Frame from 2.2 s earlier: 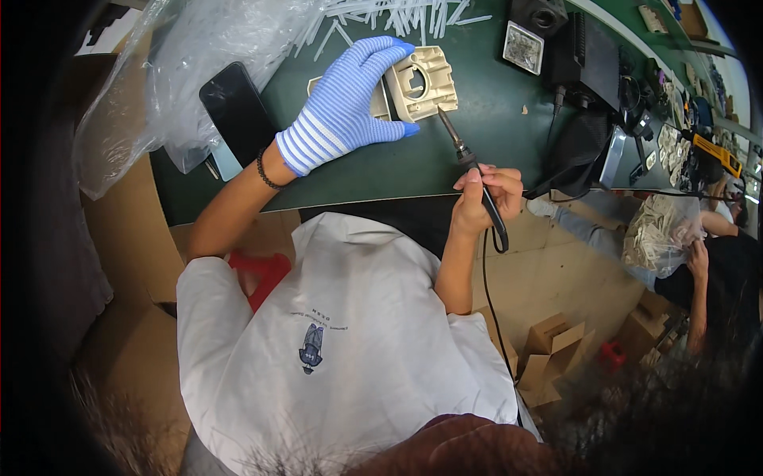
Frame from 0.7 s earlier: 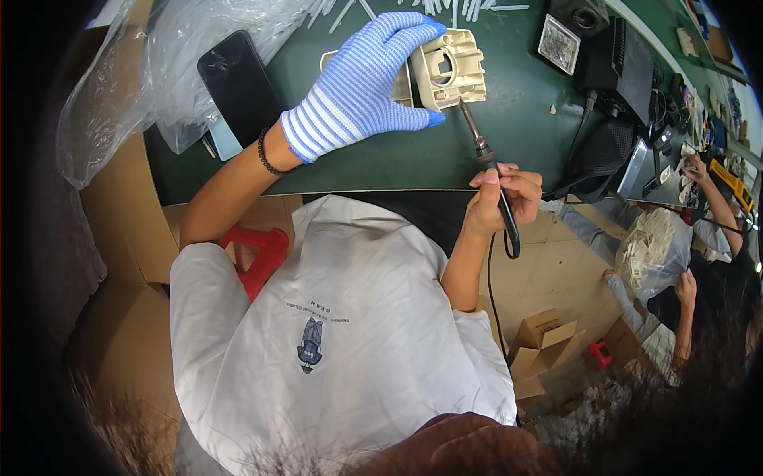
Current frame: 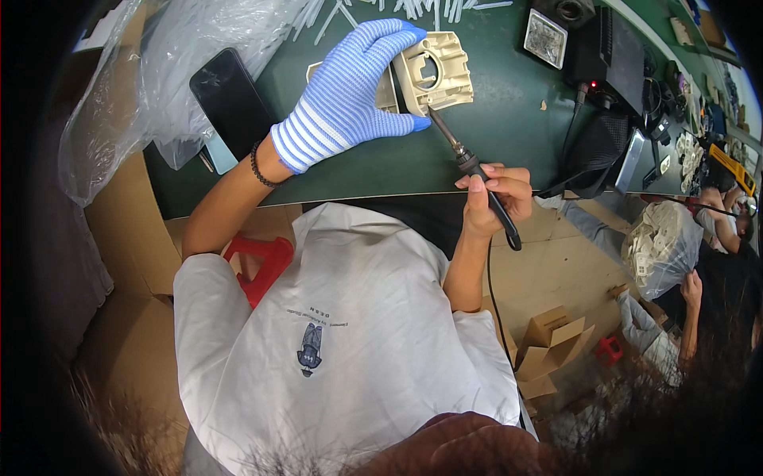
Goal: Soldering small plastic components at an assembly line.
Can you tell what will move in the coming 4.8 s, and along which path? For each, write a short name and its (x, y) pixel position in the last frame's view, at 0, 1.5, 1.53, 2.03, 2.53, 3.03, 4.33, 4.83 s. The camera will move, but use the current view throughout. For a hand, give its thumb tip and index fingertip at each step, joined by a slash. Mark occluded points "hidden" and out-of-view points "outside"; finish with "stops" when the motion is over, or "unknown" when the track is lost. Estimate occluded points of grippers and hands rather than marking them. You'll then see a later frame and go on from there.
soldering iron: (475, 174) (547, 149) (558, 144) (574, 58) (592, 45) stops
beige plastic housing: (420, 76) (417, 82) (420, 86) (429, 88) (411, 77) hidden outside outside
blue striped work glove: (346, 95) (345, 98) (343, 103) (362, 105) (342, 102) outside (358, 214) (379, 226)
left hand: (415, 113)/(420, 34) (405, 122)/(425, 45) (399, 126)/(423, 51) (414, 132)/(427, 82) (392, 122)/(409, 76) unknown
right hand: (472, 176)/(491, 179) (538, 162)/(551, 162) (549, 154)/(562, 152) (584, 32)/(586, 27) (537, 36)/(520, 31) (480, 123)/(482, 122) (434, 209)/(453, 208) (470, 194)/(467, 205)

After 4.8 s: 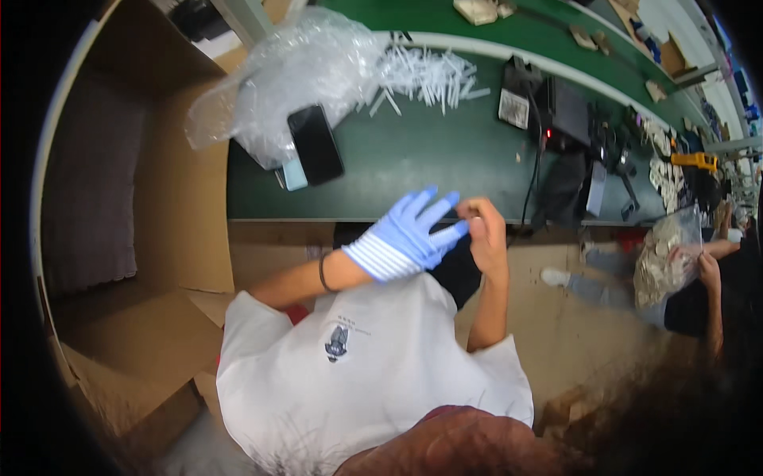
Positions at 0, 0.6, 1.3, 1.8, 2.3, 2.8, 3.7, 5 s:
blue striped work glove: (403, 238) (408, 237) (417, 244) (433, 239) (437, 225) (421, 96) (395, 102) (395, 102)
left hand: (439, 247)/(461, 225) (445, 247)/(464, 226) (445, 260)/(459, 246) (469, 254)/(485, 240) (391, 269)/(414, 242) (408, 116)/(416, 109) (86, 227)/(79, 258) (63, 240)/(56, 254)
right hand: (467, 210)/(467, 224) (453, 218)/(466, 222) (478, 200)/(483, 210) (507, 200)/(503, 196) (487, 159)/(493, 184) (468, 110)/(492, 86) (439, 162)/(446, 137) (429, 182)/(427, 172)

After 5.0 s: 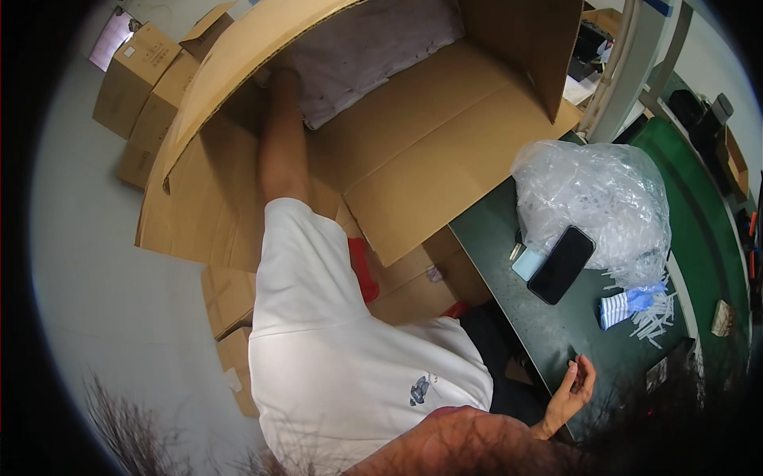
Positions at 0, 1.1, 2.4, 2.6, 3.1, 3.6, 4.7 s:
pale purple packing paper: (364, 54) (364, 54) (364, 54) (364, 54) (364, 54) hidden (388, 44)
left hand: (290, 28)/(270, 26) (297, 25)/(281, 24) (290, 20)/(276, 17) (285, 21)/(273, 18) (271, 45)/(256, 43) (450, 287)/(453, 283) (346, 55)/(324, 50)

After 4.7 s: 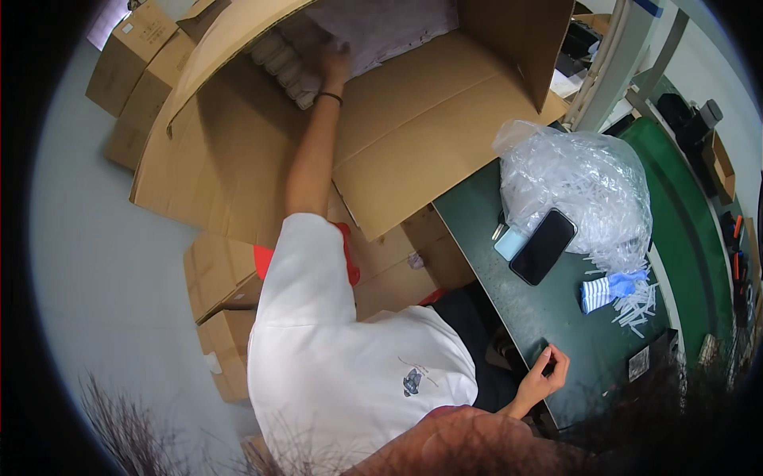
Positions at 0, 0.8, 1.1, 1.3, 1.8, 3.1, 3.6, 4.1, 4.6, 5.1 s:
pale purple packing paper: (381, 30) (428, 43) (436, 29) (435, 28) (485, 210) (537, 349) (535, 354) (514, 352) (437, 334) (489, 334)
left hand: (340, 38)/(318, 32) (398, 60)/(392, 59) outside outside (462, 289)/(464, 243) (544, 358)/(545, 356) (536, 356)/(542, 367) (534, 327)/(528, 343) (441, 313)/(454, 312) (496, 332)/(536, 322)
right hand: (550, 349)/(551, 346) (550, 350)/(552, 348) (551, 349)/(553, 345) (556, 353)/(567, 350) (476, 308)/(519, 280) (532, 398)/(579, 370) (565, 377)/(575, 342) (503, 369)/(543, 342) (425, 335)/(446, 307) (504, 336)/(497, 335)

